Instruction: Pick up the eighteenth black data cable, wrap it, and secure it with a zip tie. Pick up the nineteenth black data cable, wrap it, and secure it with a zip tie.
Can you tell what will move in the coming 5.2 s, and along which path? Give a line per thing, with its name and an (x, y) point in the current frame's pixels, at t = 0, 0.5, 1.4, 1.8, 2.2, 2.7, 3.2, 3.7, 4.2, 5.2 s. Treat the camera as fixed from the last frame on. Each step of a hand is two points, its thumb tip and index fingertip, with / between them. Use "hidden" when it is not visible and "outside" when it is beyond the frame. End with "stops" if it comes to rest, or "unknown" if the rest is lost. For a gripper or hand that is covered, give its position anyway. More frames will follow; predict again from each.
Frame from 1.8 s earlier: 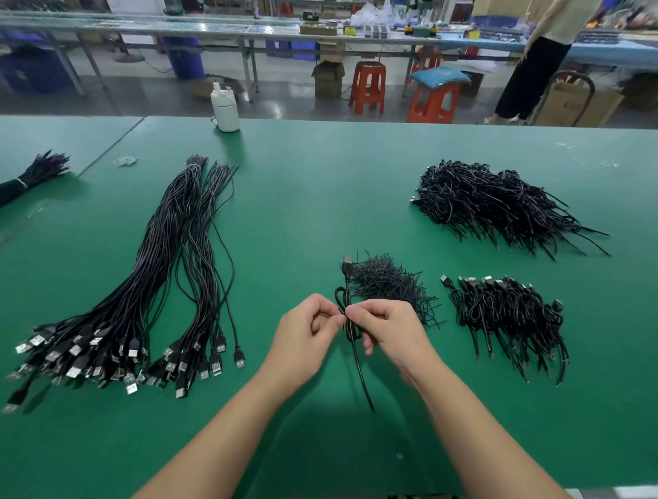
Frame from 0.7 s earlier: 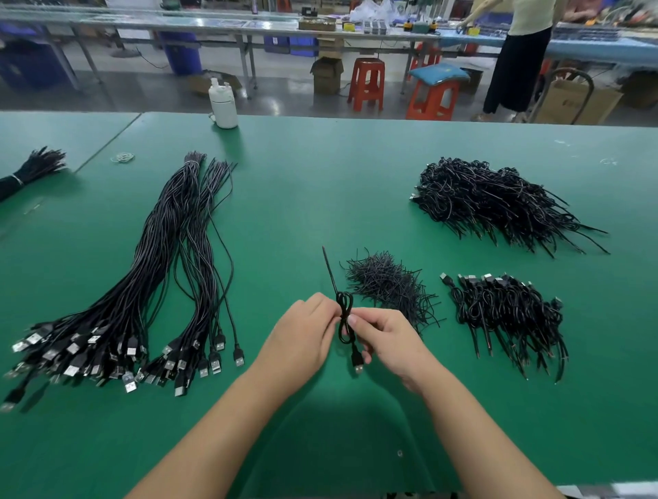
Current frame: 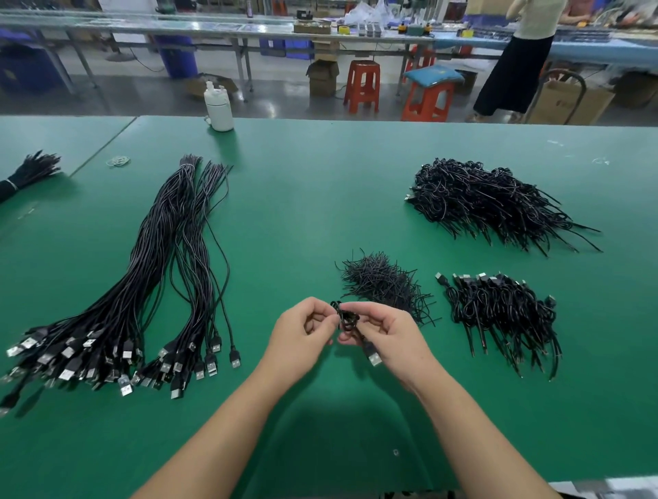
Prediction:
black USB cable: (349, 322) (346, 317) (447, 275) (502, 305) hidden hidden hidden hidden hidden hidden
black USB cable: (213, 278) (213, 278) (213, 278) (213, 278) (213, 278) (213, 278) (210, 272) (220, 288) (278, 308) (294, 362)
left hand: (333, 318)/(335, 321) (334, 320)/(338, 323) (270, 318)/(270, 311) (270, 326)/(271, 317) (269, 326)/(270, 317) (271, 317)/(275, 311) (241, 338)/(248, 322) (290, 311)/(291, 314) (329, 301)/(338, 306) (299, 269)/(322, 290)
right hand: (354, 325)/(340, 309) (348, 319)/(343, 316) (438, 277)/(449, 290) (492, 294)/(517, 306) (388, 286)/(393, 289) (341, 336)/(342, 327) (344, 337)/(344, 328) (343, 335)/(342, 326) (356, 327)/(347, 322) (327, 320)/(334, 345)

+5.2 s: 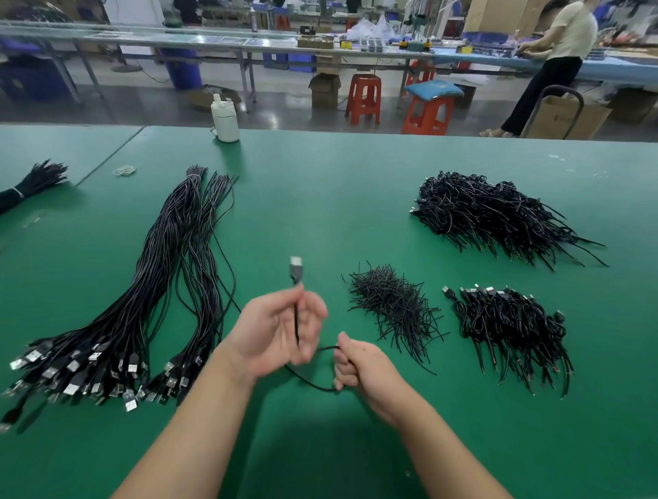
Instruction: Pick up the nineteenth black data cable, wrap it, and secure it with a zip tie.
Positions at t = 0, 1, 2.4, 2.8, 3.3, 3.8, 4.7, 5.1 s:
black USB cable: (314, 383) (326, 335) (309, 335) (316, 337) (328, 342) (331, 344) (337, 336) (351, 327)
left hand: (312, 284)/(335, 306) (321, 333)/(333, 359) (311, 317)/(332, 316) (314, 308)/(340, 311) (338, 312)/(356, 329) (346, 334)/(360, 354) (346, 336)/(341, 342) (366, 332)/(364, 329)
right hand: (337, 335)/(345, 361) (331, 329)/(339, 351) (336, 334)/(337, 353) (329, 363)/(330, 382) (316, 368)/(320, 343) (317, 366)/(330, 353) (334, 355)/(322, 337) (356, 341)/(342, 329)

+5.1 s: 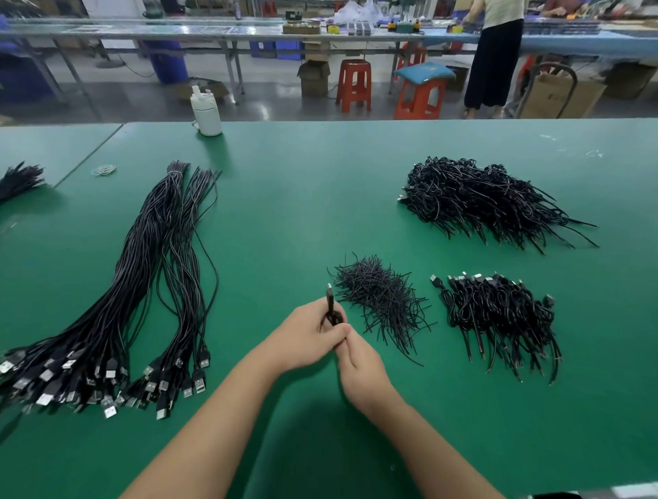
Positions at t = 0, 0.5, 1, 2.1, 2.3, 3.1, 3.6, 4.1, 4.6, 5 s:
black USB cable: (333, 322) (370, 324) (370, 324) (366, 324) (361, 325) (346, 352) (337, 358) stops
black twist tie: hidden hidden (350, 298) hidden hidden (348, 346) (341, 352) (338, 356) (334, 351) (330, 347)
left hand: (348, 327)/(346, 324) (354, 286)/(352, 289) (346, 293)/(345, 295) (350, 331)/(363, 335) (347, 333)/(364, 332) (338, 342)/(342, 348) (336, 345)/(337, 354) (340, 332)/(326, 361) (335, 352)/(337, 359) (325, 347)/(324, 352)
right hand: (338, 336)/(325, 324) (368, 335)/(368, 350) (368, 336)/(369, 351) (361, 332)/(364, 347) (364, 329)/(365, 345) (346, 354)/(351, 369) (343, 364)/(345, 373) (343, 366)/(343, 366) (342, 369)/(345, 373) (343, 360)/(347, 342)

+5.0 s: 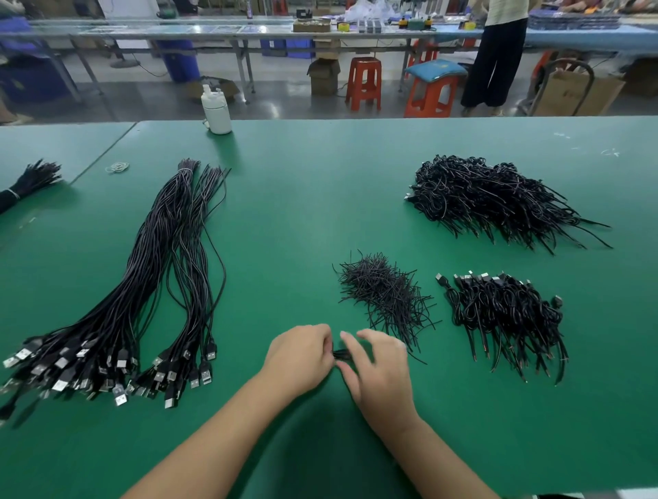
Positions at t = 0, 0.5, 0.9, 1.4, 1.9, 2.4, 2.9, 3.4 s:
black USB cable: (342, 355) (328, 343) (330, 322) (335, 332) (333, 320) (338, 339) (329, 323) (334, 334)
black twist tie: (333, 342) (327, 336) (329, 325) (332, 323) (329, 326) (334, 326) (326, 324) (332, 328)
left hand: (328, 342)/(328, 347) (325, 336)/(321, 337) (322, 328)/(322, 327) (323, 325)/(323, 328) (324, 325)/(321, 329) (322, 329)/(326, 332) (316, 320)/(319, 325) (323, 327)/(322, 326)
right hand: (346, 356)/(351, 338) (339, 343)/(331, 324) (331, 326)/(323, 325) (339, 317)/(331, 318) (329, 328)/(329, 327) (336, 322)/(338, 311) (331, 326)/(330, 334) (338, 325)/(325, 344)

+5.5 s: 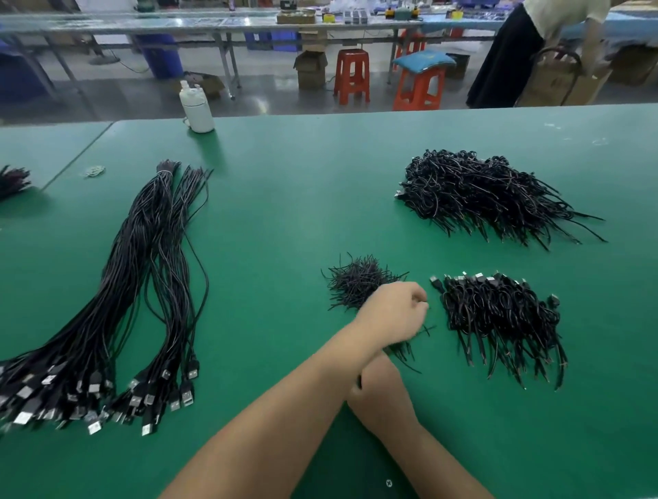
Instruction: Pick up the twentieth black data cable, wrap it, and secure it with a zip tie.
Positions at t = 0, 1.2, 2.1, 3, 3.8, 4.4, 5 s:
black USB cable: hidden hidden hidden (199, 341) (242, 357) (248, 366) (271, 374)
black USB cable: (207, 278) (219, 277) (236, 270) (247, 279) stops
left hand: (422, 300)/(425, 297) (202, 331)/(212, 326) (246, 309)/(243, 315) (247, 375)/(260, 378) (313, 365)/(316, 368) (328, 335)/(345, 352) (274, 305)/(316, 291)
right hand: (343, 362)/(344, 365) (338, 366)/(343, 372) (339, 367)/(342, 372) (341, 367)/(342, 371) (323, 342)/(317, 363) (323, 304)/(302, 297) (284, 329)/(277, 366)

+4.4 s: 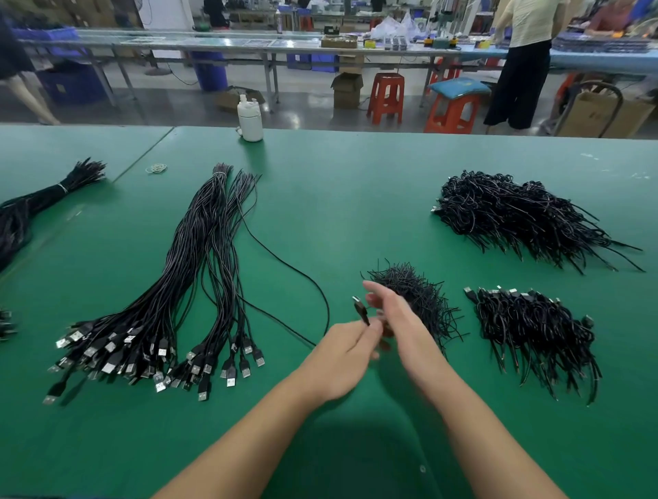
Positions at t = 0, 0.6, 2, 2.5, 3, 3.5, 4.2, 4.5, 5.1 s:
black USB cable: (308, 341) (331, 348) (365, 337) (357, 331) (345, 325) (362, 330) (359, 333) (357, 328) (400, 324)
left hand: (381, 322)/(391, 341) (337, 290)/(373, 282) (354, 302)/(367, 319) (364, 331)/(365, 361) (346, 286)/(361, 298) (374, 303)/(390, 321) (366, 324)/(355, 336) (364, 319)/(355, 327) (394, 308)/(400, 311)
right hand: (383, 291)/(359, 286) (346, 310)/(339, 341) (370, 310)/(375, 334) (370, 319)/(375, 339) (354, 339)/(349, 359) (348, 347)/(352, 334) (355, 348)/(350, 328) (357, 339)/(344, 334) (397, 337)/(397, 354)

